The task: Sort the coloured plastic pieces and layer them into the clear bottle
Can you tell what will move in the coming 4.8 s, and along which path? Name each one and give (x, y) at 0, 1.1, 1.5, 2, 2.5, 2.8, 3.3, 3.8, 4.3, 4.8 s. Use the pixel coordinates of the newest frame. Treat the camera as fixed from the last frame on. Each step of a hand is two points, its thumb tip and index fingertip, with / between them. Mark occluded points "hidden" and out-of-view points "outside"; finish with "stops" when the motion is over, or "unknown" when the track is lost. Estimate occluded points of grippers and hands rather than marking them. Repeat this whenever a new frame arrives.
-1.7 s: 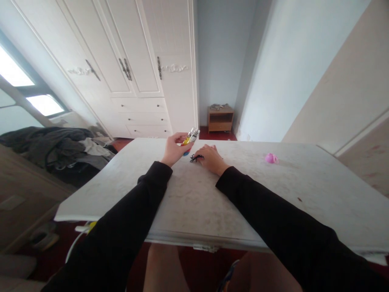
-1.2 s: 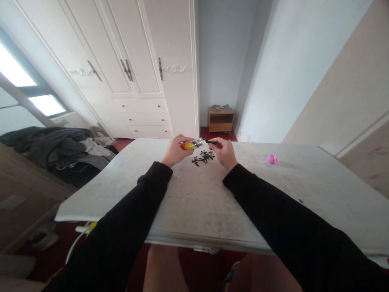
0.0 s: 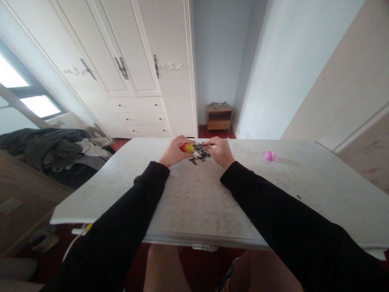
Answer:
bunch of black and white plastic pieces: (204, 146) (202, 146) (200, 146) (200, 147) (197, 145) (196, 142) hidden hidden hidden hidden
bunch of black and white plastic pieces: (202, 155) (202, 155) (202, 155) (202, 155) (202, 155) (202, 155) (205, 154) (209, 146) (203, 149) (200, 149)
right hand: (203, 147)/(201, 147) (205, 143)/(205, 152) (208, 139)/(207, 143) (204, 141)/(199, 150) (200, 142)/(198, 151) (210, 137)/(205, 141) (202, 159)/(201, 154) (205, 148)/(204, 147) stops

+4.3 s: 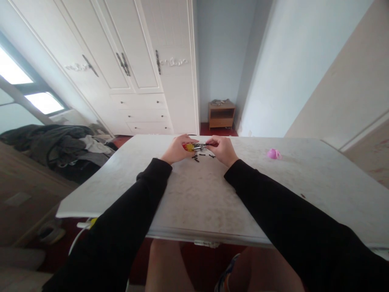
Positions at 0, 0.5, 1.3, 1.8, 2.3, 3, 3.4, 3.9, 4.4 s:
clear bottle with coloured layers: (193, 147) (193, 147) (193, 148) (192, 145) (194, 142) (173, 142) (174, 144) (185, 149) (178, 140)
left hand: (195, 153)/(199, 143) (195, 153)/(199, 143) (196, 153)/(201, 144) (196, 150)/(199, 141) (196, 147)/(197, 137) (180, 142)/(178, 139) (183, 145)/(181, 145) (195, 153)/(192, 151) (186, 142)/(185, 142)

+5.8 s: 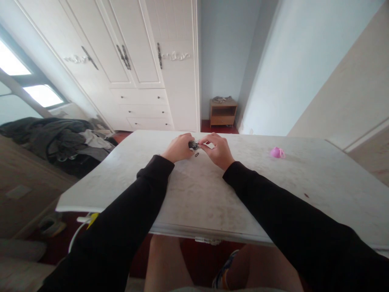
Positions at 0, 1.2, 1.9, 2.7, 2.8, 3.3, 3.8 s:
clear bottle with coloured layers: (193, 145) (185, 134) (189, 139) (194, 143) (194, 143) (190, 141) (190, 140)
left hand: (192, 150)/(190, 150) (191, 141)/(190, 140) (190, 147)/(189, 145) (195, 150)/(195, 147) (195, 150)/(195, 147) (198, 146)/(196, 145) (198, 146)/(196, 145)
right hand: (199, 144)/(200, 146) (197, 154)/(194, 154) (206, 138)/(207, 139) (202, 138)/(199, 135) (206, 136)/(201, 134) (224, 149)/(224, 150) (218, 151)/(218, 153)

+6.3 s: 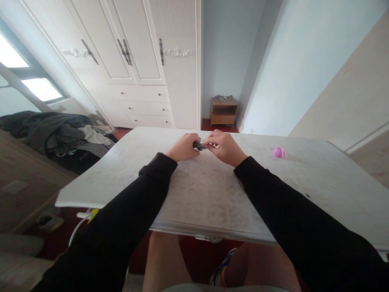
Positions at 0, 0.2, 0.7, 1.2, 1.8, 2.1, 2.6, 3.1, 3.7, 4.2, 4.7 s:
clear bottle with coloured layers: (198, 145) (198, 145) (198, 144) (200, 142) (202, 143) (211, 144) (216, 155) (215, 160) (218, 151) (219, 154) (224, 149)
pink bottle cap: (279, 152) (279, 152) (279, 152) (279, 152) (275, 151) (262, 144) (241, 151) (243, 153) (238, 146) (240, 151) (242, 137)
left hand: (196, 151)/(196, 150) (197, 151)/(196, 149) (199, 150)/(196, 149) (202, 149)/(200, 148) (208, 146)/(209, 142) (217, 151)/(216, 146) (222, 163)/(223, 160) (222, 163)/(218, 167) (222, 160)/(221, 158) (223, 163)/(224, 158) (230, 157)/(230, 141)
right hand: (205, 145)/(202, 150) (205, 144)/(203, 146) (199, 151)/(197, 152) (206, 137)/(205, 146) (268, 154)/(267, 146) (255, 146)/(254, 141) (237, 159)/(237, 147) (239, 162)/(239, 151) (254, 140)/(239, 135) (235, 154)/(232, 148) (226, 156)/(224, 147)

